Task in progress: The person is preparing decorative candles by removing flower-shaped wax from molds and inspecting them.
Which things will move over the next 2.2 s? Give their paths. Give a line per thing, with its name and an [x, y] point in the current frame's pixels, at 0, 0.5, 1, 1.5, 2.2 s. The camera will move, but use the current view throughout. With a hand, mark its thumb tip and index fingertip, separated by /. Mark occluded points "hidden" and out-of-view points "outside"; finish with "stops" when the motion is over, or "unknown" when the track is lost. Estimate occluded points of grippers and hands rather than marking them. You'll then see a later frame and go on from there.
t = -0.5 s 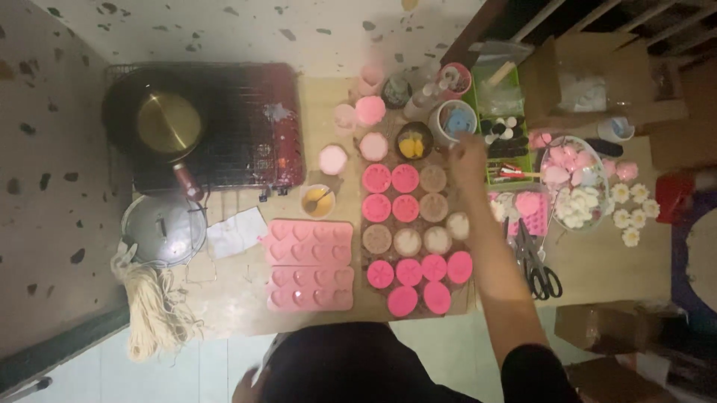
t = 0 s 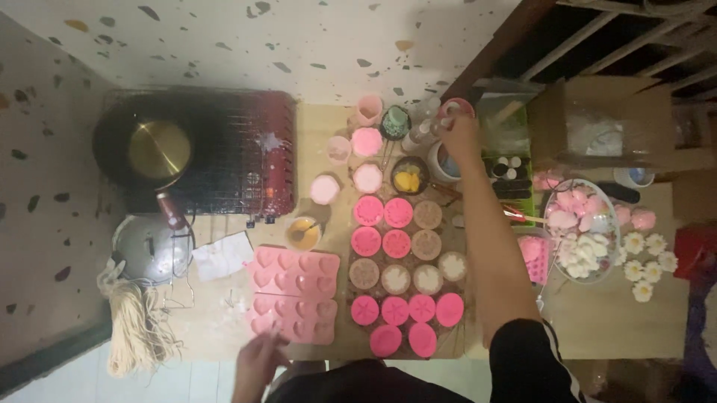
clear plastic bottle: [441, 123] [405, 277] [347, 345] [284, 308] [228, 287]
small clear dropper: hidden [444, 245] [386, 332] [398, 234] [300, 224]
left hand: [276, 335]/[283, 339] [417, 293]/[390, 246] [350, 366]/[347, 319] [294, 324]/[284, 292] [245, 294]/[224, 274]
right hand: [436, 130]/[446, 117] [428, 252]/[444, 246] [399, 330]/[396, 319] [400, 234]/[403, 228] [305, 238]/[302, 225]

